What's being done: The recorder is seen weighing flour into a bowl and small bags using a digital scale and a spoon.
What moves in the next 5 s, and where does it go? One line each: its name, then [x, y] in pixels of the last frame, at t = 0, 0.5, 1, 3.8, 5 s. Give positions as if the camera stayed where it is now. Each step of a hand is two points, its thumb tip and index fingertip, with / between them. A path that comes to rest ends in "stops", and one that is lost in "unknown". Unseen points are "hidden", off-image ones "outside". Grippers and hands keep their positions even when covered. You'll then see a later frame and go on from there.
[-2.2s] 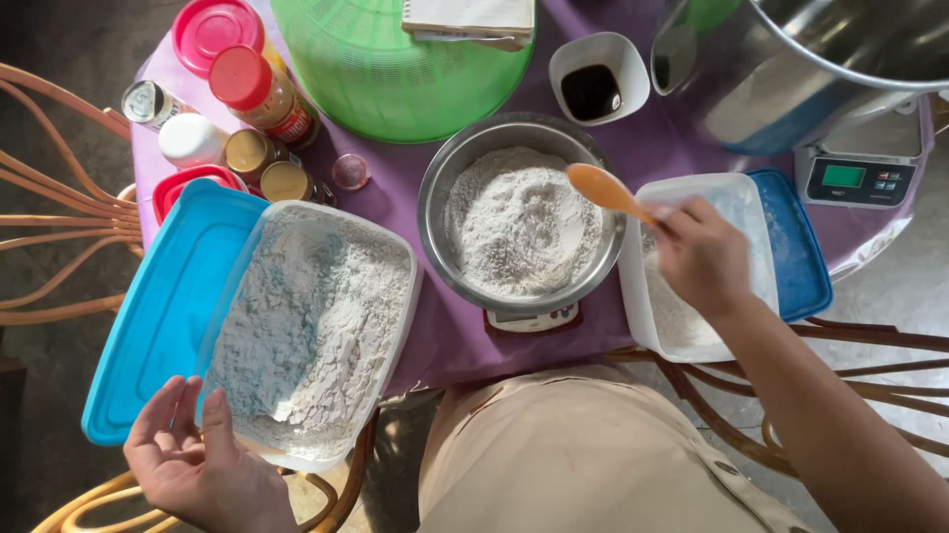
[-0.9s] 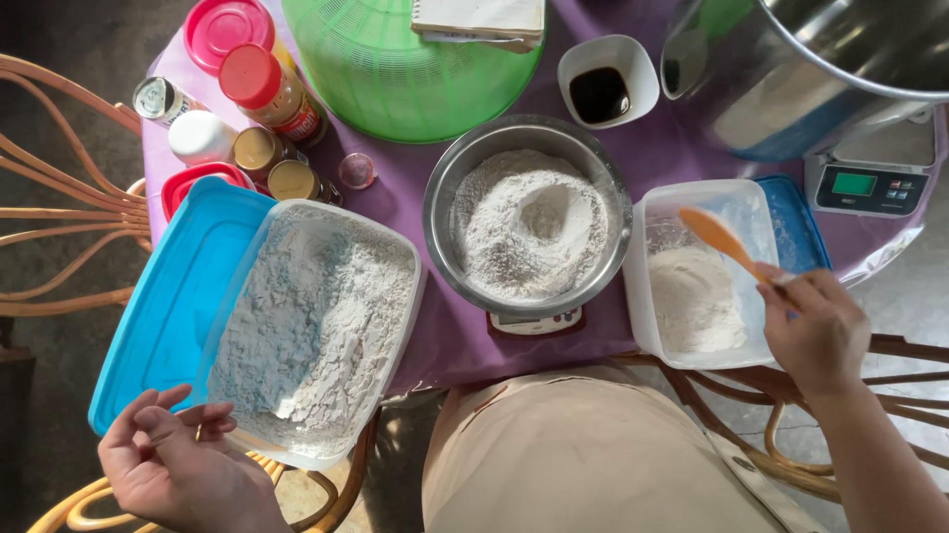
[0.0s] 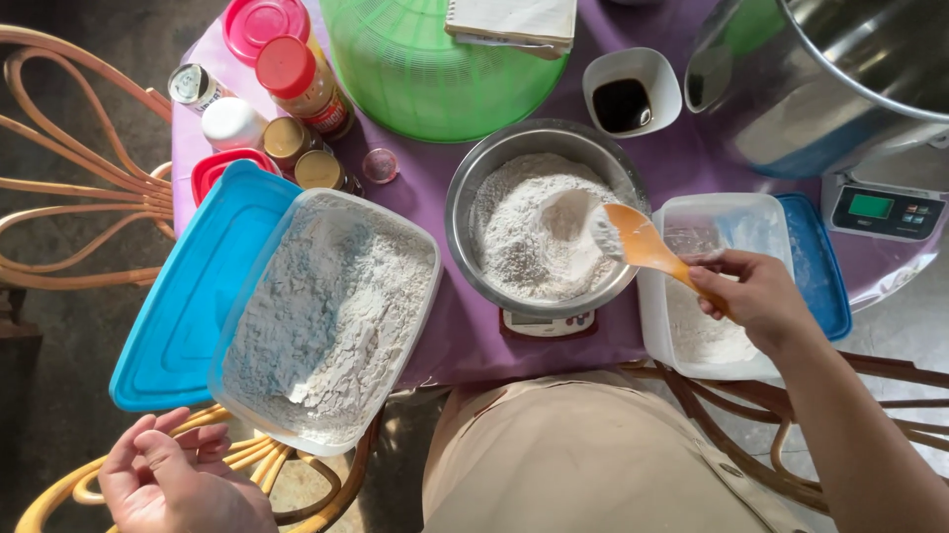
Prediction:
orange plastic spoon: [657, 253] [767, 298] [638, 261] outside hidden
left hand: [143, 439]/[149, 427] [149, 400]/[154, 400] [129, 410]/[137, 402] unknown
right hand: [693, 273]/[683, 267] [801, 326]/[793, 318] [667, 278]/[660, 273] outside outside

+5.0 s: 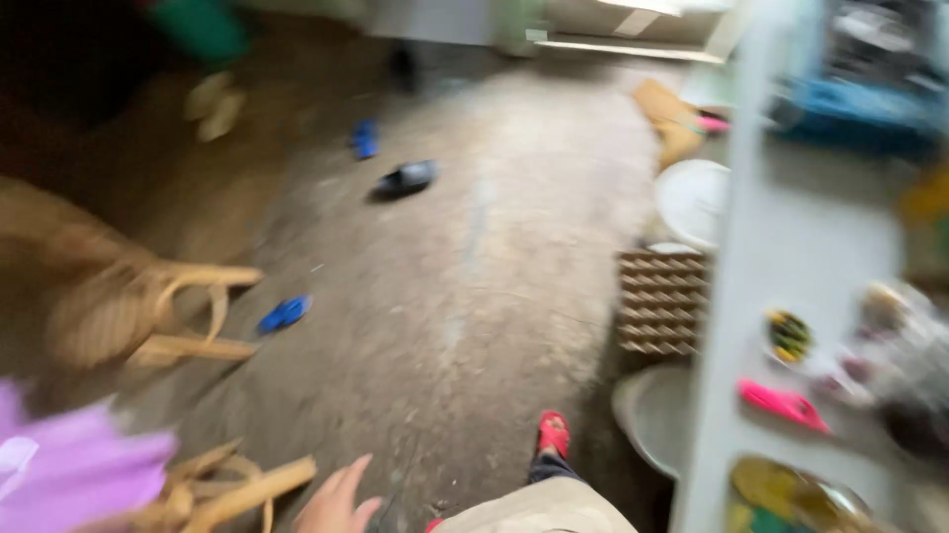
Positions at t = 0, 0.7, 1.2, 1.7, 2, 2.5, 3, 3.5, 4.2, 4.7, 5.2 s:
left hand: [384, 513]/[375, 462] outside outside outside outside outside outside outside outside outside outside

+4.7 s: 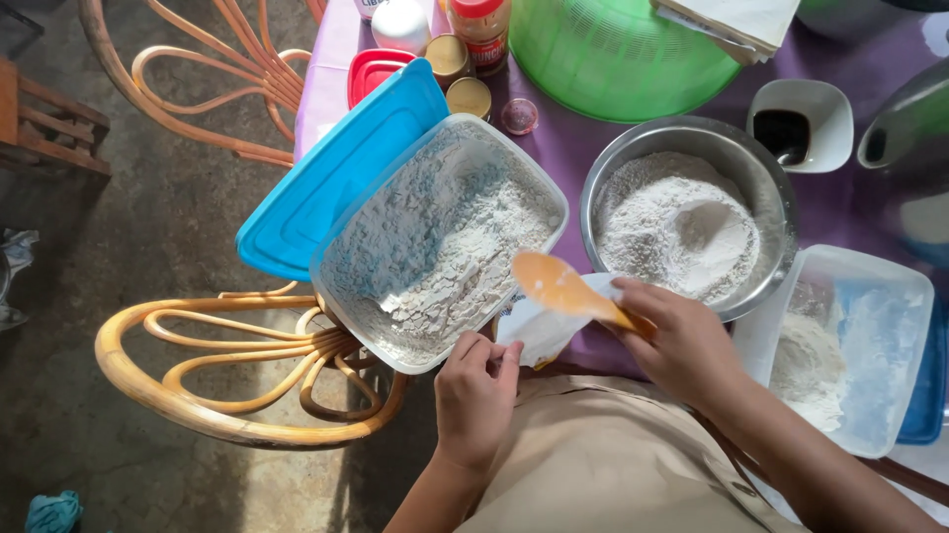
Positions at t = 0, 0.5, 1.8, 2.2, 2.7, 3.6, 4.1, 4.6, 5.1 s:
orange plastic spoon: [586, 301] [571, 321] [602, 330] [621, 319] [729, 227] [585, 332] [617, 327] [644, 305] [734, 220]
small white and yellow flour bag: [541, 326] [553, 330] [562, 325] [544, 325] [549, 320] [571, 316] [568, 315] [544, 310] [551, 306]
left hand: [515, 346]/[503, 358] [531, 362]/[513, 309] [536, 352]/[524, 291] [519, 349]/[514, 285] [517, 337]/[504, 283] [577, 346]/[579, 281] [543, 353]/[533, 286] [525, 346]/[512, 282] [518, 348]/[501, 287]
right hand: [621, 320]/[616, 299] [620, 344]/[619, 320] [629, 331]/[624, 325] [662, 326]/[648, 320] [774, 275]/[775, 269] [602, 330]/[594, 328] [654, 327]/[643, 324] [687, 313]/[677, 316] [767, 259]/[783, 261]

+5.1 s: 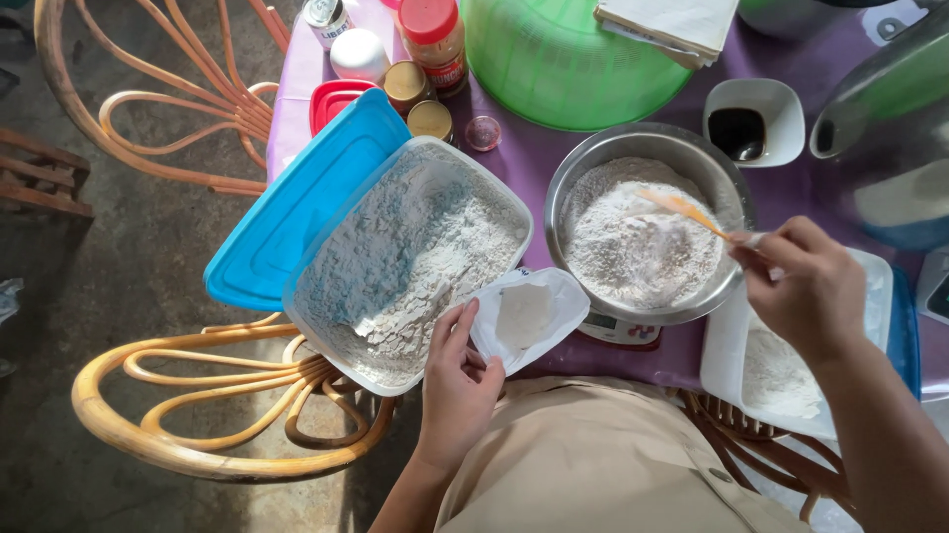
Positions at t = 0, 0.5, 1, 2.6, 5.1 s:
orange plastic spoon: [697, 218] [539, 318] [527, 288] stops
small white and yellow flour bag: [526, 317] [522, 314] [495, 307] stops
white square cup of dark liquid: [753, 123] [753, 123] [737, 132] [333, 342] hidden
left hand: [494, 362]/[473, 302] [502, 359]/[481, 299] [474, 391]/[442, 336] outside unknown
right hand: [731, 254]/[746, 255] [557, 324]/[559, 320] [742, 164]/[737, 168] [378, 285]/[364, 274] outside

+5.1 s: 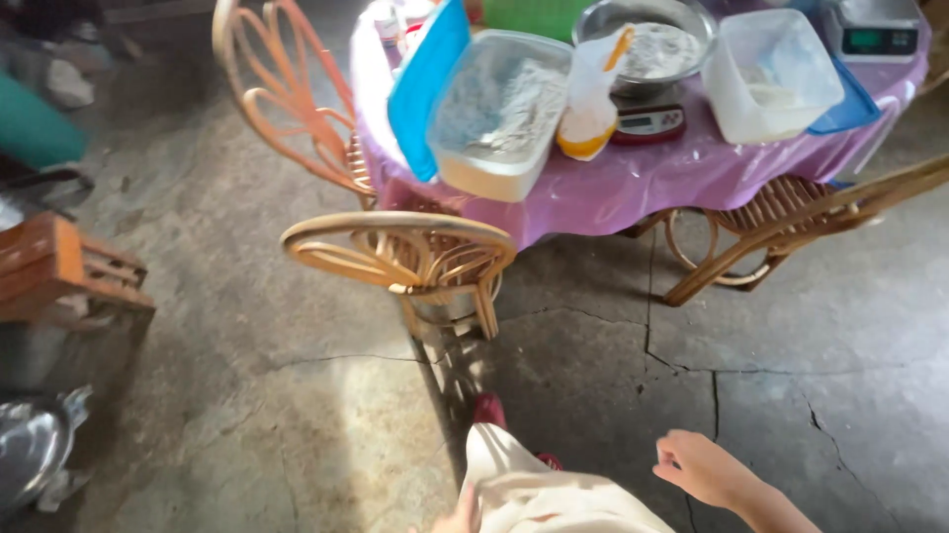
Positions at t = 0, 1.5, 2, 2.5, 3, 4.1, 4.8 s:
orange plastic spoon: [615, 53] [602, 55] [608, 82] [619, 94] [642, 80] [607, 57] [621, 76]
small white and yellow flour bag: [590, 101] [596, 85] [603, 86] [610, 84] [602, 86] [606, 78] [611, 80]
right hand: [656, 474]/[660, 462] [644, 81]/[622, 72] [625, 96]/[625, 96] [643, 94]/[638, 104] [677, 74]/[669, 88] [641, 71]/[636, 70] [643, 84]/[641, 88]

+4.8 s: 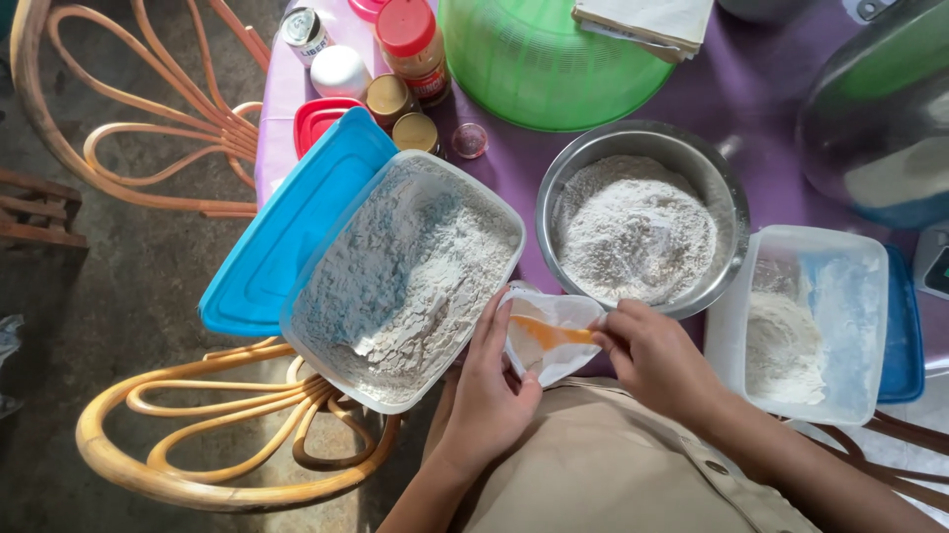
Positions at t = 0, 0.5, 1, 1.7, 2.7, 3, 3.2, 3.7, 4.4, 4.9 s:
orange plastic spoon: [564, 335] [546, 341] [586, 336] [706, 225] [536, 333] [551, 345] [564, 346] [596, 316] [726, 241] [749, 234]
small white and yellow flour bag: [549, 333] [539, 338] [536, 340] [522, 343] [533, 329] [541, 333] [541, 334] [526, 337] stops
left hand: [529, 373]/[506, 297] [531, 376]/[505, 303] [520, 381]/[490, 301] [500, 386]/[468, 310] [529, 372]/[499, 290] [527, 378]/[497, 292] [519, 382]/[491, 297] [504, 379]/[474, 298] [498, 388]/[466, 307] [497, 390]/[465, 309]
right hand: [601, 340]/[599, 334] [574, 341]/[573, 338] [645, 328]/[630, 334] [772, 278]/[770, 267] [558, 346]/[561, 342] [589, 338]/[585, 338] [614, 340]/[603, 343] [666, 313]/[647, 313] [795, 264]/[776, 260] [809, 259]/[797, 258]

